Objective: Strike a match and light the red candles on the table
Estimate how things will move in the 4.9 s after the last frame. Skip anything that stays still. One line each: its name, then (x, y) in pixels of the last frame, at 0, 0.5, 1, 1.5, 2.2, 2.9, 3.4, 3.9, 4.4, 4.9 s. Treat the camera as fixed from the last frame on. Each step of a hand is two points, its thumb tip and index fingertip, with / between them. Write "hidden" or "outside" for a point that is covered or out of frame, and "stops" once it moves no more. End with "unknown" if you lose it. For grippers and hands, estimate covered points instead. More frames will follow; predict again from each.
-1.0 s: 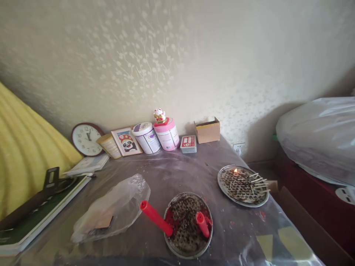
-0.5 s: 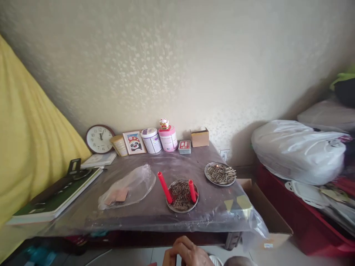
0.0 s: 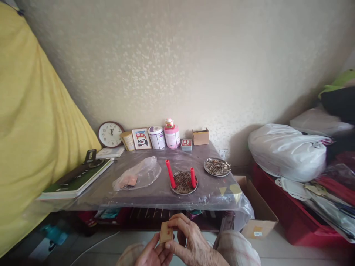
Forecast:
small tan matchbox: (166, 232) (167, 242) (167, 238) (168, 237) (164, 236) (169, 235) (165, 226) (164, 245) (166, 254) (168, 260)
left hand: (160, 236)/(161, 233) (164, 235)/(164, 234) (163, 233)/(165, 227) (165, 232)/(169, 226) (155, 237)/(165, 223) (160, 236)/(169, 222) (160, 225)/(165, 217) (162, 235)/(168, 236) (164, 240)/(171, 245) (165, 243)/(171, 251)
right hand: (165, 245)/(165, 230) (167, 261)/(163, 237) (173, 255)/(164, 233) (175, 251)/(165, 232) (167, 246)/(164, 224) (172, 243)/(173, 223) (168, 237)/(171, 215) (167, 227)/(168, 234) (174, 233)/(172, 246) (180, 240)/(177, 250)

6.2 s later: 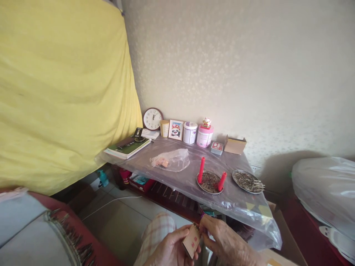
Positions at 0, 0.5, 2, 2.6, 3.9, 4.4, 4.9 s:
small tan matchbox: (192, 241) (190, 233) (188, 229) (186, 226) stops
wooden matchstick: hidden hidden (202, 213) (198, 214) (200, 206) stops
left hand: (191, 227)/(196, 231) (189, 221)/(195, 226) (185, 224)/(190, 213) (182, 221)/(186, 208) (185, 218)/(188, 210) stops
right hand: (206, 233)/(202, 239) (196, 221)/(198, 224) (210, 212)/(210, 213) (203, 224)/(202, 219) (193, 241)/(193, 213) (192, 242)/(192, 215) (191, 242)/(193, 216)

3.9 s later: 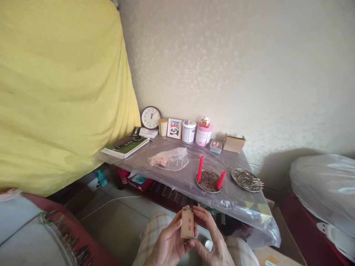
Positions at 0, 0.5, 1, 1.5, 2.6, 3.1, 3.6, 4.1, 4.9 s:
small tan matchbox: (187, 223) (187, 225) (188, 226) (186, 227) (190, 226) (189, 226) (188, 222) (190, 218) (189, 215)
wooden matchstick: (199, 205) (198, 206) (198, 208) (197, 209) (199, 211) (200, 211) (204, 213) (200, 214) (198, 212)
left hand: (183, 218)/(187, 210) (183, 220)/(187, 212) (184, 220)/(187, 212) (183, 220)/(187, 214) (188, 235)/(188, 217) (187, 234)/(187, 218) (184, 227)/(186, 217) (188, 221)/(190, 213) (188, 219)/(189, 210)
right hand: (192, 241)/(192, 212) (191, 242)/(190, 215) (190, 242)/(191, 216) (191, 242)/(193, 216) (195, 238)/(195, 218) (200, 234)/(197, 218) (211, 220)/(209, 216) (207, 221)/(203, 216) (203, 220)/(199, 217)

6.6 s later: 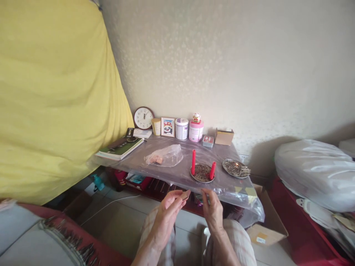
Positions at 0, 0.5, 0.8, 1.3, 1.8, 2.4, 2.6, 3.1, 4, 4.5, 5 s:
small tan matchbox: (185, 195) (187, 196) (185, 195) (184, 195) (181, 198) (180, 199) (179, 199) (180, 200) (178, 207) stops
wooden matchstick: (201, 191) (194, 193) (202, 195) (205, 186) (206, 183) (206, 178) (205, 178) (203, 174) (199, 157) (198, 153) (198, 151)
left hand: (182, 195)/(183, 192) (184, 196)/(185, 194) (183, 194)/(183, 193) (180, 195)/(182, 194) (177, 198)/(178, 198) (175, 200)/(177, 199) (174, 200)/(177, 199) (176, 201)/(178, 200) (169, 206)/(174, 205) stops
right hand: (203, 190)/(199, 192) (199, 195)/(195, 196) (205, 199)/(201, 198) (209, 187)/(207, 189) (210, 184)/(208, 186) (211, 180)/(210, 183) (210, 178)/(209, 181) (208, 176)/(210, 178) (202, 157)/(204, 161) (200, 153)/(202, 157) (200, 151)/(201, 156)

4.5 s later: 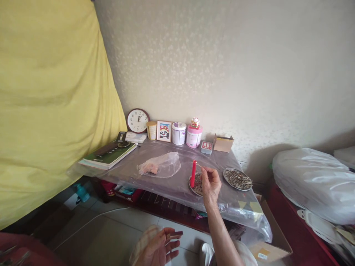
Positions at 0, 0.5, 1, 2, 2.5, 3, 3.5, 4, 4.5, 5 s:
wooden matchstick: (200, 166) (199, 164) (199, 163) (200, 162) (199, 162) (199, 160) (221, 165) (230, 172) (229, 174) (228, 175)
right hand: (202, 167)/(203, 171) (202, 164)/(203, 169) (202, 164)/(203, 168) (203, 163)/(204, 166) (201, 163)/(202, 167) (203, 162)/(204, 165) (227, 167)/(227, 171) (236, 178)/(235, 179) (235, 177)/(233, 182) (234, 177)/(232, 182)

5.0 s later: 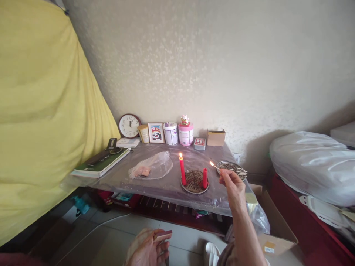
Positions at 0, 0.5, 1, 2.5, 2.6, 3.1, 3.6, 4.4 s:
right hand: (220, 169)/(220, 174) (219, 169)/(219, 174) (218, 169)/(219, 174) (214, 169)/(214, 174) stops

